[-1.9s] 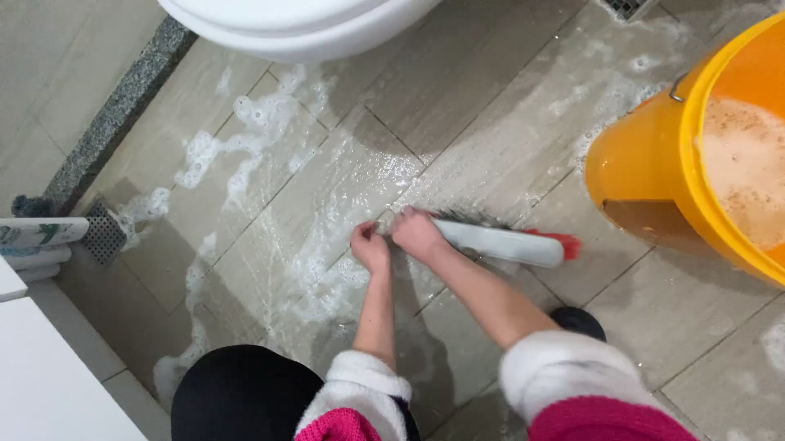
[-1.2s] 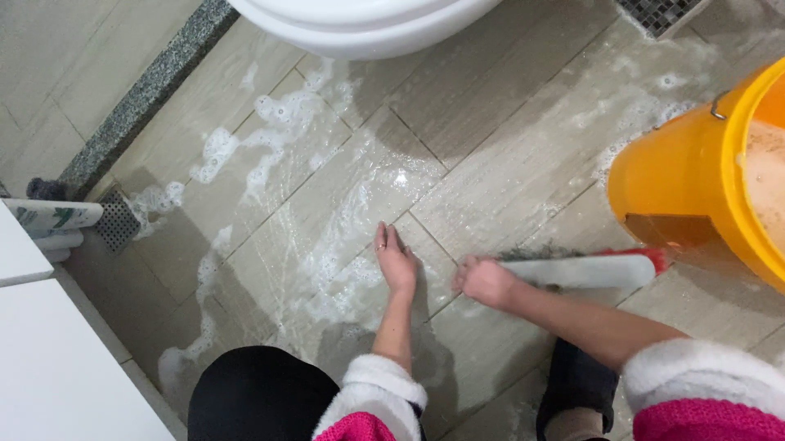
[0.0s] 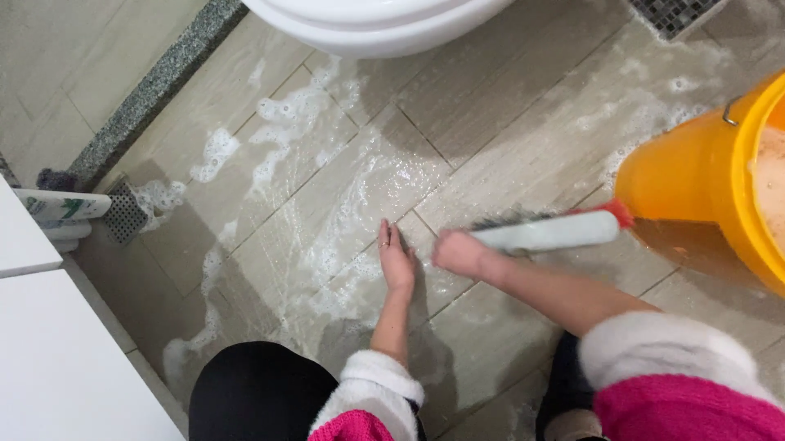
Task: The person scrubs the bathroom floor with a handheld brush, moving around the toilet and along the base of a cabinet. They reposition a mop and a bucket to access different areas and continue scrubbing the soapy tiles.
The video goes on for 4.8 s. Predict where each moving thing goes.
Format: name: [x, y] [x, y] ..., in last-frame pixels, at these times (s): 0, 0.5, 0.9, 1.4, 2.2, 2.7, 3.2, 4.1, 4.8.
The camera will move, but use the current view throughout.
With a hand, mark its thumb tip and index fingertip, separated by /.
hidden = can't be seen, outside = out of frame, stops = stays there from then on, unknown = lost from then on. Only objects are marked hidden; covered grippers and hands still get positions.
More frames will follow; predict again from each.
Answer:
grey brush with red and black bristles: [537, 234] [517, 221] [557, 252] [493, 210] [540, 255] [521, 194] [468, 253] [460, 257] [545, 195]
left hand: [411, 251]/[392, 225] [415, 252]/[391, 224] [413, 252]/[394, 225] [413, 253]/[392, 225] [413, 251]/[393, 225] [412, 241]/[386, 221] [372, 250]/[363, 234] [348, 251]/[342, 239] [357, 243]/[354, 232]
right hand: [444, 257]/[445, 259] [429, 239]/[429, 243] [470, 280]/[464, 282] [409, 211]/[408, 215] [466, 260]/[450, 256] [456, 174]/[448, 169] [388, 236]/[390, 232] [383, 249]/[383, 250] [473, 172]/[474, 172]

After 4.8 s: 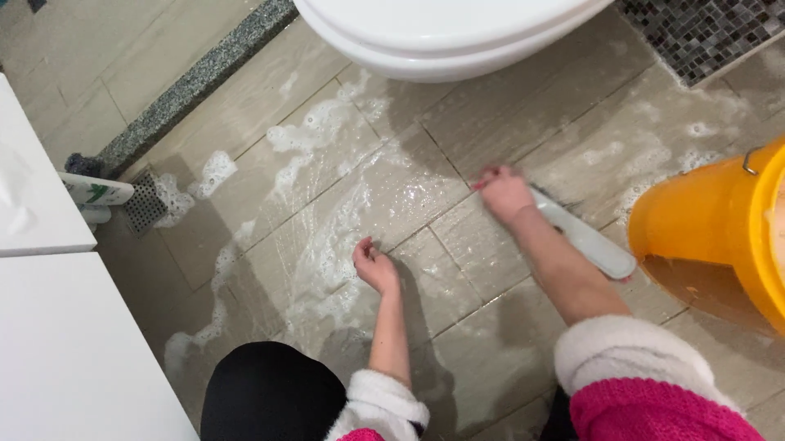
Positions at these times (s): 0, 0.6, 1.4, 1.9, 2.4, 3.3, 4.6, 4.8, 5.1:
grey brush with red and black bristles: [562, 223] [550, 233] [565, 204] [511, 204] [498, 177] [479, 167] [516, 235] [536, 230] [577, 209]
left hand: [372, 253]/[370, 242] [456, 268]/[452, 218] [451, 269]/[448, 216] [452, 270]/[448, 217] [444, 265]/[443, 213] [441, 262]/[440, 212] [442, 259]/[440, 218] stops
right hand: [492, 194]/[493, 194] [480, 208]/[477, 207] [508, 178]/[509, 183] [442, 168]/[440, 165] [426, 152]/[429, 151] [406, 131]/[413, 137] [525, 269]/[516, 226] [543, 259]/[536, 217] [569, 240]/[604, 199]

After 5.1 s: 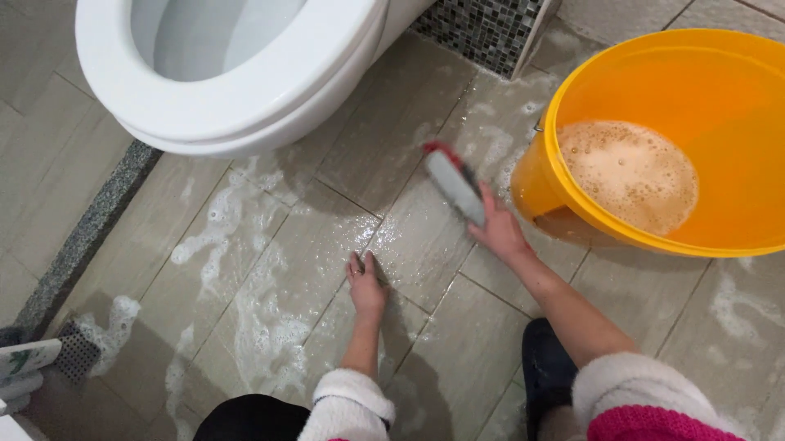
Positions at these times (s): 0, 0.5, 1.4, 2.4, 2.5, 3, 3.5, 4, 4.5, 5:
grey brush with red and black bristles: [466, 198] [491, 167] [483, 151] [416, 156] [403, 168] [341, 253] [286, 233] [259, 269] [217, 251] [218, 301]
left hand: [388, 290]/[369, 254] [390, 289]/[374, 259] [376, 299]/[355, 263] [345, 289]/[345, 240] [359, 289]/[346, 240] [325, 298]/[300, 286] [330, 300]/[278, 307] [330, 299]/[269, 303] [325, 332]/[273, 307] [309, 351]/[251, 338]
right hand: [471, 226]/[482, 182] [488, 214]/[494, 170] [473, 196]/[501, 158] [395, 140]/[398, 113] [392, 162]/[390, 137] [366, 268]/[352, 251] [308, 239]/[298, 225] [283, 276]/[273, 265] [237, 250]/[229, 242] [239, 304]/[230, 293]

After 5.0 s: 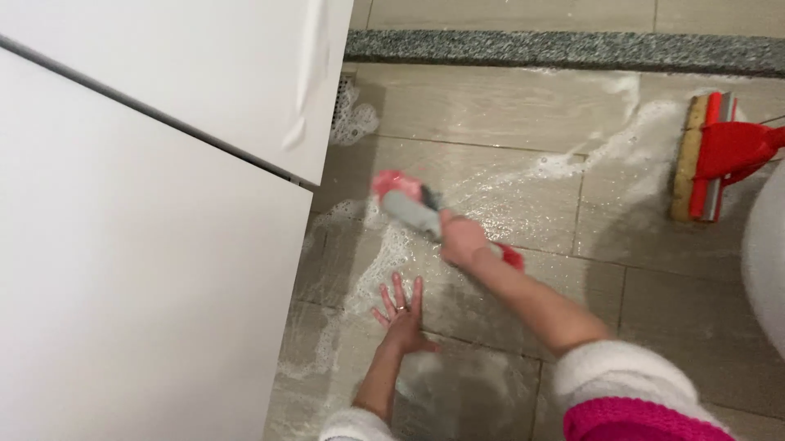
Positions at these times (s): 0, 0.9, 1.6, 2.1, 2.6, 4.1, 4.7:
grey brush with red and black bristles: [435, 222] [437, 160] [354, 263] [329, 263] [302, 289] [289, 232] [313, 214]
left hand: [436, 354]/[417, 278] [439, 350]/[414, 280] [435, 346]/[426, 302] [449, 360]/[420, 287] [438, 334]/[429, 285] [363, 312]/[358, 275] [394, 290]/[389, 253]
right hand: [443, 246]/[448, 229] [438, 184]/[449, 165] [320, 272]/[323, 267] [373, 267]/[355, 249] [333, 306]/[301, 300] [308, 250]/[300, 238] [291, 221]/[290, 189]

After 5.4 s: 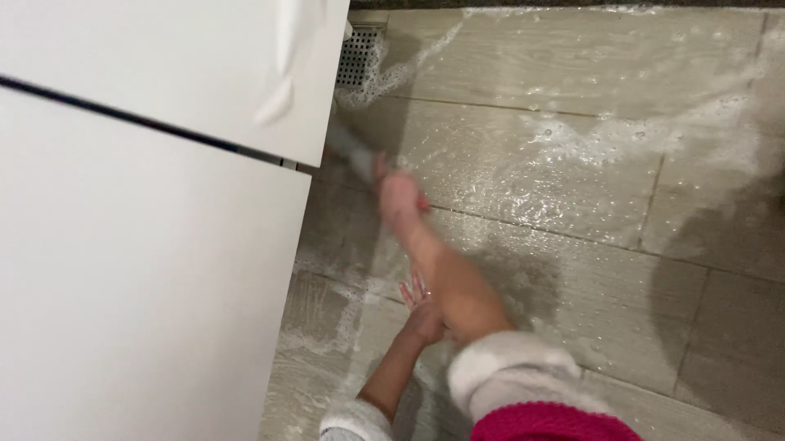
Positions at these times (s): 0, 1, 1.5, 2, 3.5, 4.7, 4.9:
grey brush with red and black bristles: [365, 164] [633, 189] [640, 193] [670, 189] [660, 305] [649, 308] [575, 293]
left hand: [453, 332]/[456, 284] [478, 344]/[474, 274] [497, 385]/[505, 306] [471, 358]/[512, 310] [509, 333]/[515, 306] [512, 321]/[522, 296] [512, 318]/[519, 292]
right hand: [391, 192]/[394, 180] [663, 235]/[681, 219] [671, 236]/[693, 213] [679, 253]/[706, 232] [659, 379]/[701, 350] [660, 377]/[686, 354] [595, 356]/[618, 330]

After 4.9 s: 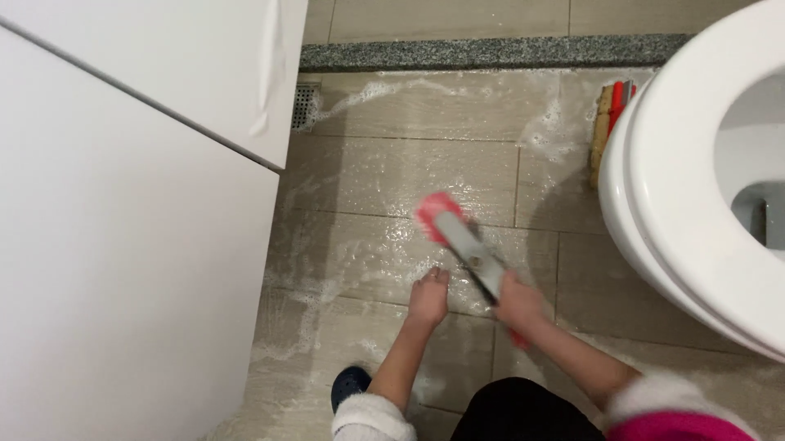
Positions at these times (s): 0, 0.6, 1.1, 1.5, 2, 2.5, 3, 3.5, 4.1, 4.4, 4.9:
grey brush with red and black bristles: [475, 261] [492, 232] [495, 221] [483, 212] [503, 196] [503, 196] [503, 196] [503, 196] [503, 196] [503, 196] hidden
red sponge mop: [611, 123] [611, 123] [611, 123] [611, 123] [611, 123] [611, 123] [611, 123] outside outside outside outside
left hand: [439, 294]/[442, 275] [408, 286]/[408, 277] [401, 177]/[405, 167] [478, 179]/[479, 167] [516, 168]/[519, 156] outside unknown
right hand: [496, 306]/[509, 285] [515, 266]/[523, 252] [508, 264]/[519, 247] [493, 256]/[512, 231] [512, 304]/[507, 286] outside unknown

